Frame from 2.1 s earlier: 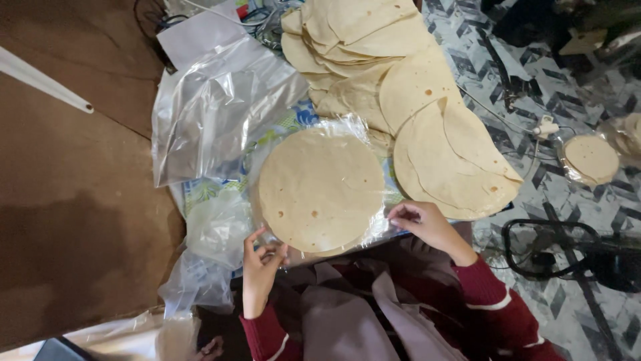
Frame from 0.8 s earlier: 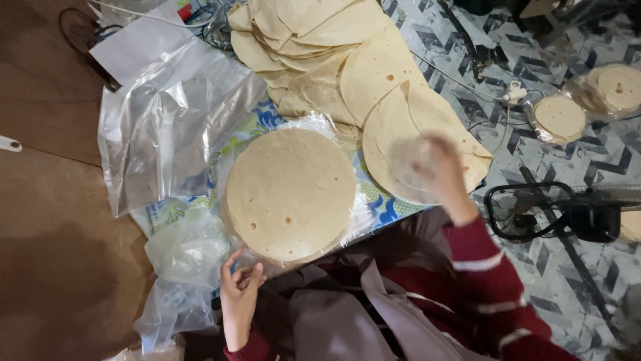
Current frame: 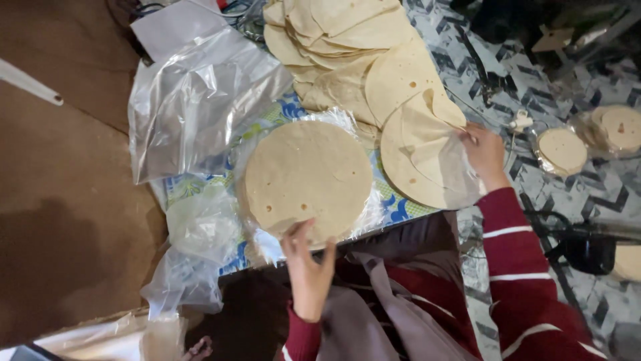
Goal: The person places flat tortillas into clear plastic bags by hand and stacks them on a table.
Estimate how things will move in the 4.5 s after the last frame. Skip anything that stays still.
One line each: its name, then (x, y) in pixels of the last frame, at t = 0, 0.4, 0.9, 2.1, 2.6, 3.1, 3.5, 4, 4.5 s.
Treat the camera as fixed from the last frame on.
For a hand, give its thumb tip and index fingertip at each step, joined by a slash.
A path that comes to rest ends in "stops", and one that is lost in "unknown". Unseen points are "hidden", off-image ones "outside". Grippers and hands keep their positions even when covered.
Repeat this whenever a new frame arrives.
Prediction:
round tortilla with brown spots: (429, 140) (453, 168) (319, 199) (299, 183) stops
clear plastic sheet: hidden hidden hidden (188, 112) (261, 141) (236, 164) (251, 195) (224, 201) (193, 112)
left hand: (330, 239)/(309, 218) (375, 249)/(345, 215) (251, 206)/(260, 192) (170, 161)/(171, 161) (236, 190)/(240, 186) (264, 214)/(246, 195) (197, 222)/(199, 207) (168, 230)/(175, 204) (137, 183)/(136, 165)
right hand: (459, 131)/(460, 125) (490, 164)/(480, 166) (357, 142)/(353, 136) (357, 208)/(355, 175) (309, 169)/(296, 166) (273, 176)/(280, 192) (270, 153)/(266, 136) (252, 174)/(244, 163) (230, 42)/(230, 52)

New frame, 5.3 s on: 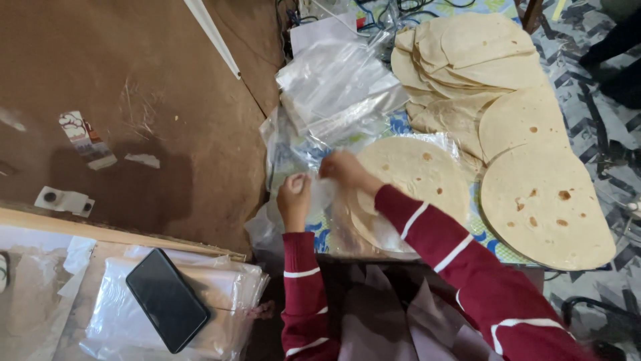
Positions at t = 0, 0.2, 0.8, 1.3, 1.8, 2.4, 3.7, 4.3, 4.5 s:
clear plastic sheet: (325, 191) (324, 164) (430, 109) (567, 161) (468, 227) (445, 255) (407, 200) stops
clear plastic sheet: (295, 160) (294, 159) (303, 143) (307, 97) (319, 112) (339, 114) stops
left hand: (306, 175)/(303, 179) (319, 189)/(308, 180) (280, 161)/(281, 159) (308, 83)/(295, 88) (333, 152)/(334, 141) (426, 275)/(431, 242) (348, 212)/(347, 217) (351, 230)/(346, 224) (357, 231)/(344, 227)
right hand: (325, 175)/(322, 174) (340, 130)/(338, 128) (490, 93)/(489, 87) outside (514, 246)/(509, 230) (496, 271)/(487, 274) (469, 229)/(478, 195) (475, 240)/(479, 212) (468, 240)/(475, 214)

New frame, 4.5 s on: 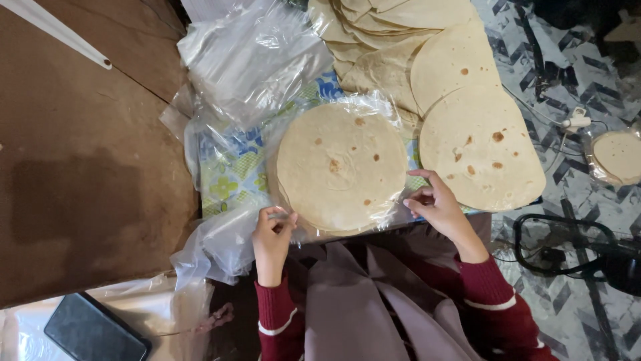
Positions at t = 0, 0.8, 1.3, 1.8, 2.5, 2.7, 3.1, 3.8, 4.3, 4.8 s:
left hand: (295, 216)/(282, 213) (329, 202)/(326, 200) (355, 228)/(338, 191) (341, 210)/(335, 194) (343, 209)/(328, 190) (334, 204)/(327, 192) (314, 201)/(326, 190) (337, 216)/(327, 190) (348, 225)/(333, 189) (334, 238)/(328, 225)
right hand: (406, 202)/(410, 174) (367, 193)/(364, 188) (363, 185)/(364, 186) (364, 184)/(364, 183) (362, 197)/(353, 177) (366, 197)/(354, 176) (373, 186)/(361, 179) (372, 185)/(362, 179) (387, 194)/(367, 186) (396, 233)/(368, 220)

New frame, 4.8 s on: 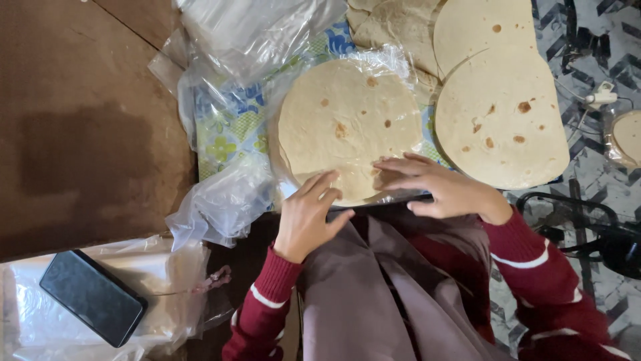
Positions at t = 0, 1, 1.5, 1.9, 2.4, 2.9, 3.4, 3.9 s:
round tortilla with brown spots: (502, 118) (502, 118) (502, 118) (502, 118) (502, 118) (502, 118) (512, 116) (512, 109)
left hand: (344, 206)/(338, 193) (367, 167)/(330, 105) (333, 189)/(288, 146) (310, 188)/(280, 154) (323, 175)/(305, 146) (336, 172)/(322, 145) (346, 170)/(337, 145) (475, 186)/(463, 140)
right hand: (412, 206)/(382, 190) (363, 146)/(376, 89) (428, 156)/(432, 129) (467, 154)/(465, 145) (458, 157)/(467, 152) (449, 152)/(470, 128) (475, 135)/(495, 121) (506, 112)/(498, 112)

